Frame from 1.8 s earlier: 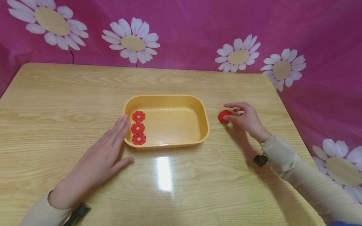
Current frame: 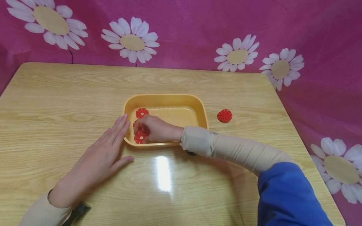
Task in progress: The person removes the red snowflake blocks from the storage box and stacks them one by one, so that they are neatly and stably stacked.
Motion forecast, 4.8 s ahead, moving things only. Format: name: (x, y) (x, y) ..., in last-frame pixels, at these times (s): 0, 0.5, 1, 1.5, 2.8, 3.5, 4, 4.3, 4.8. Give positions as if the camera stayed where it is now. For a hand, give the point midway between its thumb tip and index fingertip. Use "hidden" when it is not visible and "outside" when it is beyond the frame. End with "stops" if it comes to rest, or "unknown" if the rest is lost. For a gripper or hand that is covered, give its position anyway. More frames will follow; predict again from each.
red snowflake block: (140, 137) (150, 132) (205, 100) (227, 112) stops
red snowflake block: (136, 126) (136, 126) (136, 126) (136, 126) (136, 126) (140, 126) (142, 130) (151, 127) (214, 103)
right hand: (143, 136) (151, 132) (204, 100) (226, 109) (152, 121) (143, 125) (147, 128) (157, 125) (216, 104)

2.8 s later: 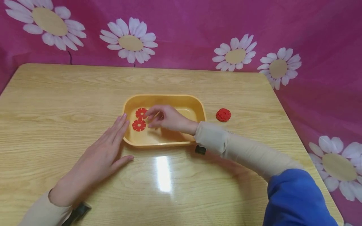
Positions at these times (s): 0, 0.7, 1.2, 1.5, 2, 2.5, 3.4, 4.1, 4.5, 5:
red snowflake block: (139, 125) (138, 125) (141, 130) (150, 126) (213, 102) (224, 113) stops
red snowflake block: (141, 114) (141, 114) (141, 114) (141, 114) (141, 114) (141, 114) (141, 114) (142, 114) (145, 118) (149, 118)
right hand: (151, 121) (142, 125) (146, 128) (156, 125) (214, 103) (229, 109) (168, 104) (148, 114) (148, 117) (151, 119)

